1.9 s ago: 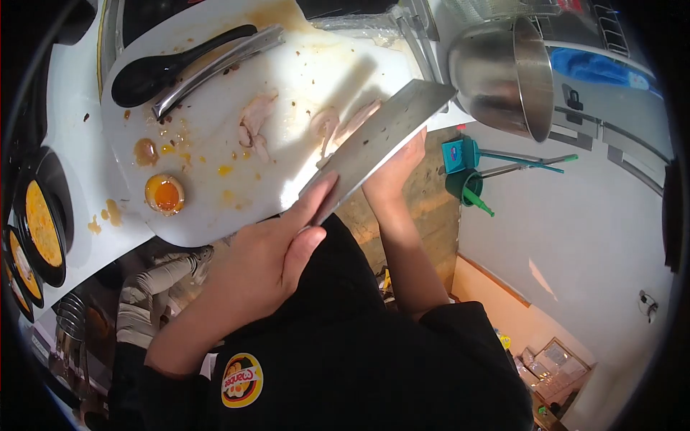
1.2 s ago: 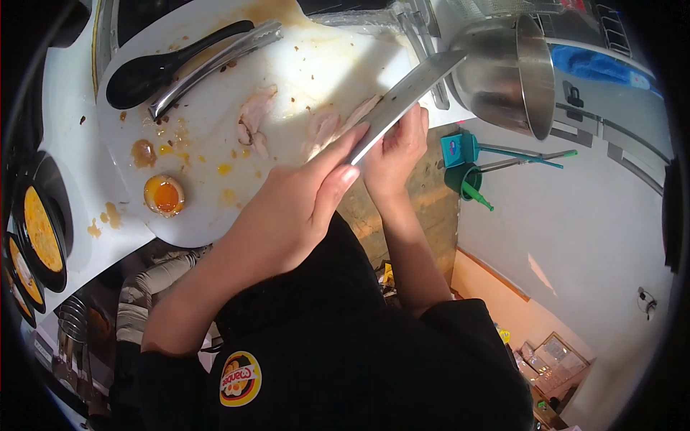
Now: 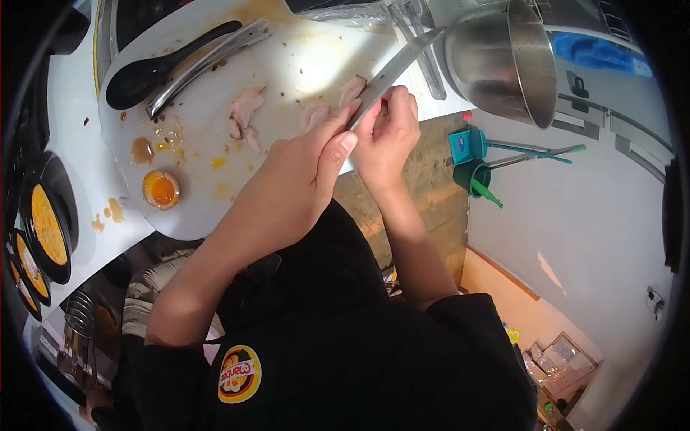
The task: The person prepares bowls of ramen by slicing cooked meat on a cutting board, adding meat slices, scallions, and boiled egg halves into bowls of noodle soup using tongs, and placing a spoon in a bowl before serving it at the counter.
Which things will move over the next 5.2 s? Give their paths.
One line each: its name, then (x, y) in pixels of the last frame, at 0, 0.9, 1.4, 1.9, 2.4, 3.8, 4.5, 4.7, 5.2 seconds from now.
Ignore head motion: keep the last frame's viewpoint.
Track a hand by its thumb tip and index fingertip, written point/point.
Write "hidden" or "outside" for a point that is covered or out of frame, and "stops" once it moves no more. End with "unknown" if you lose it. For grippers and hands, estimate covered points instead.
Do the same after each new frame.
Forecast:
steel cleaver: (383, 84) (325, 133) (340, 148) (347, 129) (360, 106) (246, 121) (346, 155) (359, 127) (346, 140)
chunk of cooked meat: (382, 110) (354, 111) (351, 107) (349, 111) (379, 112) (351, 115) (346, 111) (350, 109) (352, 108)
left hand: (346, 142)/(348, 110) (281, 215)/(286, 185) (300, 236)/(301, 182) (302, 204)/(312, 161) (322, 174)/(325, 145) (178, 170)/(219, 211) (308, 246)/(306, 197) (315, 209)/(322, 158) (305, 232)/(307, 195)

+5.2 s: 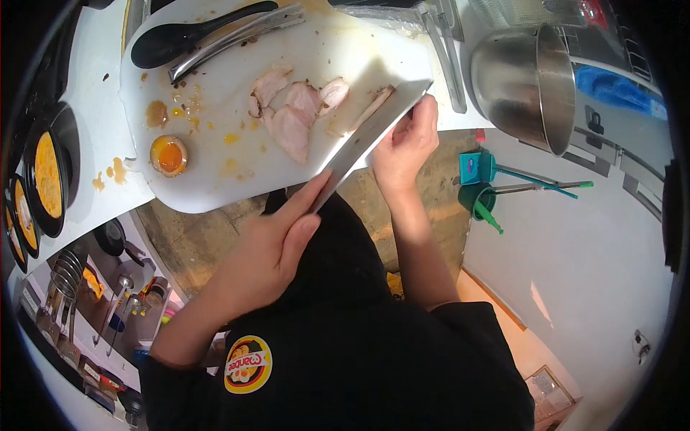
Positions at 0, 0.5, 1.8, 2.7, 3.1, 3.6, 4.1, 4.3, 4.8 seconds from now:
steel cleaver: (367, 135) (367, 132) (435, 94) (414, 105) stops
metal tongs: (235, 38) (235, 38) (235, 38) (235, 38) (243, 30) (290, 54) (226, 91) (229, 161) (219, 175)
chunk of cooked meat: (376, 106) (402, 116) (568, 104) (543, 122) stops
large meat slice: (291, 133) (291, 133) (291, 133) (291, 133) (291, 133) (291, 133) (291, 133) (291, 133) (259, 135)
left hand: (312, 220)/(319, 184) (317, 211)/(319, 186) (403, 147)/(399, 98) (204, 102)/(197, 82) (208, 60)/(200, 53) (259, 66)/(254, 64) (199, 118)/(192, 114) (202, 189)/(200, 180) (201, 204)/(197, 198)
right hand: (393, 108)/(396, 104) (393, 105)/(396, 103) (561, 105)/(577, 97) (591, 138)/(595, 119) (554, 191)/(559, 177) (436, 241)/(434, 226) (442, 137)/(440, 115) (397, 66)/(387, 49) (377, 63)/(369, 54)

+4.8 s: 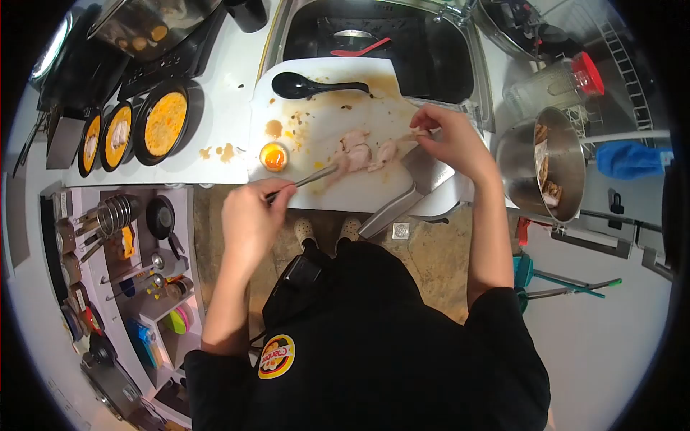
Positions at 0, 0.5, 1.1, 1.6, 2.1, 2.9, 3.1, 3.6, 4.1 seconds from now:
metal tongs: (306, 180) (288, 188) (289, 188) (153, 152) (138, 129) (313, 141) (286, 129) (140, 139) (219, 154)
large meat slice: (340, 166) (322, 181) (323, 175) (187, 127) (164, 120) stops
meat slice with ragged brown edge: (354, 140) (354, 140) (354, 140) (354, 140) (354, 140) (362, 126) (342, 115) (166, 123) (166, 123)
left hand: (291, 188)/(288, 186) (274, 197)/(274, 196) (277, 197)/(278, 196) (149, 165)/(152, 162) (130, 139)/(130, 134) (297, 146)/(292, 144) (266, 134)/(265, 132) (132, 149)/(134, 149) (207, 163)/(210, 152)
right hand: (420, 136)/(417, 130) (326, 168)/(324, 162) (320, 157)/(318, 146) (370, 138)/(376, 114) (371, 141)/(375, 128) (360, 139)/(362, 132) (341, 120)/(340, 102) (368, 160)/(377, 150) (357, 165)/(360, 155)

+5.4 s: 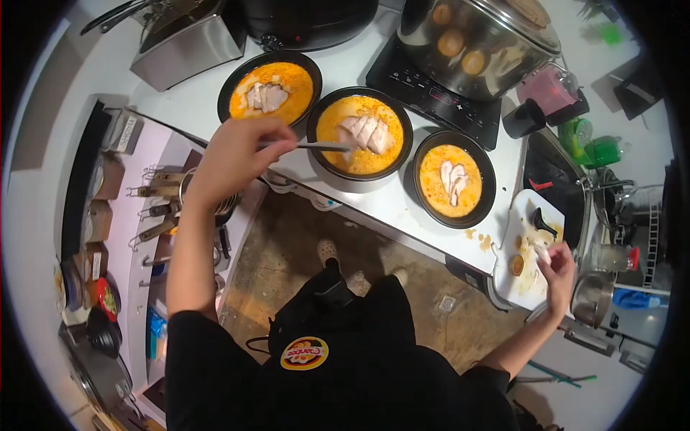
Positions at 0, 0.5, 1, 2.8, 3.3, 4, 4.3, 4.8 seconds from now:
metal tongs: (313, 145) (330, 101) (140, 194) hidden (102, 137) (299, 116) (338, 142) (477, 136)
pale meat slice: (348, 148) (372, 149) stops
pale meat slice: (542, 251) (379, 113) (246, 78) hidden hidden hidden hidden hidden
white plastic scallion tub: hidden hidden hidden (62, 157) (118, 159) (330, 136) (360, 138) (495, 154)
shredded green scallions: hidden hidden hidden hidden (115, 164) (333, 134) (355, 138) (505, 151)
left hand: (288, 146)/(286, 145) (309, 94)/(302, 84) (135, 217)/(140, 213) (54, 198)/(52, 196) (99, 161)/(108, 158) (270, 116)/(283, 100) (309, 143)/(317, 135) (438, 132)/(450, 124)
right hand: (538, 263)/(548, 255) (389, 132)/(389, 111) (249, 71)/(253, 55) (72, 157)/(66, 163) (138, 196)/(121, 194) (354, 177)/(349, 118) (375, 180)/(389, 127) (491, 190)/(532, 147)

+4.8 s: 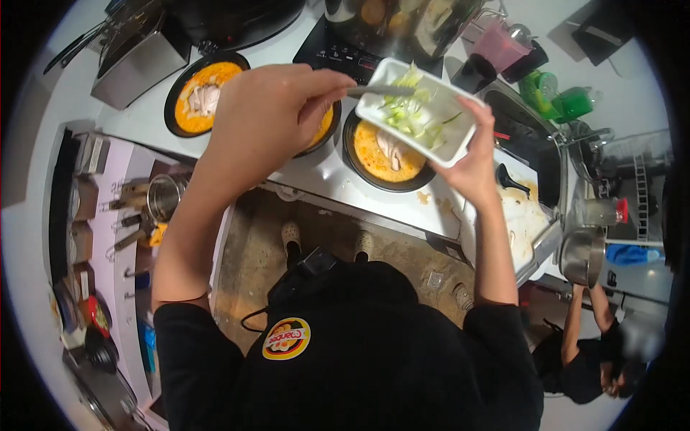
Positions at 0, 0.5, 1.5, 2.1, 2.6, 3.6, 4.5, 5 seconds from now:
metal tongs: (372, 91) (391, 150) (407, 133) (405, 71) (287, 113) (274, 116) (297, 69) (273, 105)
white plastic scallion tub: (418, 111) (447, 105) (454, 93) (447, 92) (368, 84) (354, 67) (362, 77) (371, 65)
shredded green scallions: (410, 99) (390, 144) (397, 126) (392, 60) (299, 113) stops
left hand: (326, 96)/(341, 85) (375, 156)/(372, 152) (385, 148)/(385, 136) (370, 91)/(362, 73) (267, 115)/(261, 112) (254, 114)/(251, 111) (267, 76)/(260, 76) (247, 110)/(238, 108)
right hand: (424, 150)/(459, 96) (457, 131)/(475, 87) (462, 117)/(480, 74) (456, 117)/(474, 72) (399, 103)/(386, 57) (386, 90)/(375, 38) (387, 101)/(390, 47) (399, 85)/(394, 22)

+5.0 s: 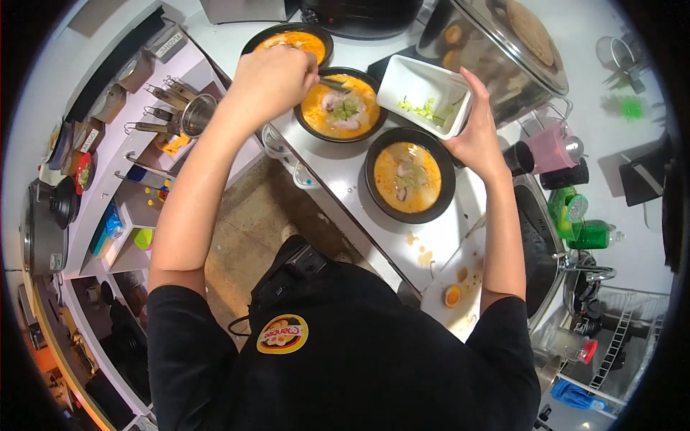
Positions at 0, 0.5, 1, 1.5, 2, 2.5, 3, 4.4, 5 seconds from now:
metal tongs: (331, 84) (290, 25) (279, 22) (270, 42) (276, 30) (210, 27) (102, 50) (102, 24) (102, 20)
white plastic scallion tub: (425, 96) (298, 17) (275, 25) (272, 27) (269, 25) outside (183, 9) (110, 28) (119, 28)
clear condiment caddy lid: hidden hidden hidden hidden hidden (110, 23) (91, 45) (89, 39) (88, 34)
left hand: (310, 75)/(304, 71) (282, 18)/(282, 18) (272, 26)/(272, 22) (257, 47)/(257, 47) (262, 36)/(263, 35) (195, 46)/(195, 42) (94, 70)/(92, 62) (93, 39)/(90, 35) (93, 35)/(90, 32)
right hand: (439, 125)/(460, 69) (327, 28)/outside (302, 30)/(268, 5) (302, 26)/(264, 12) (302, 22)/(259, 9) (316, 11)/outside (174, 26)/outside (112, 40)/(112, 21) (129, 19)/(134, 16)

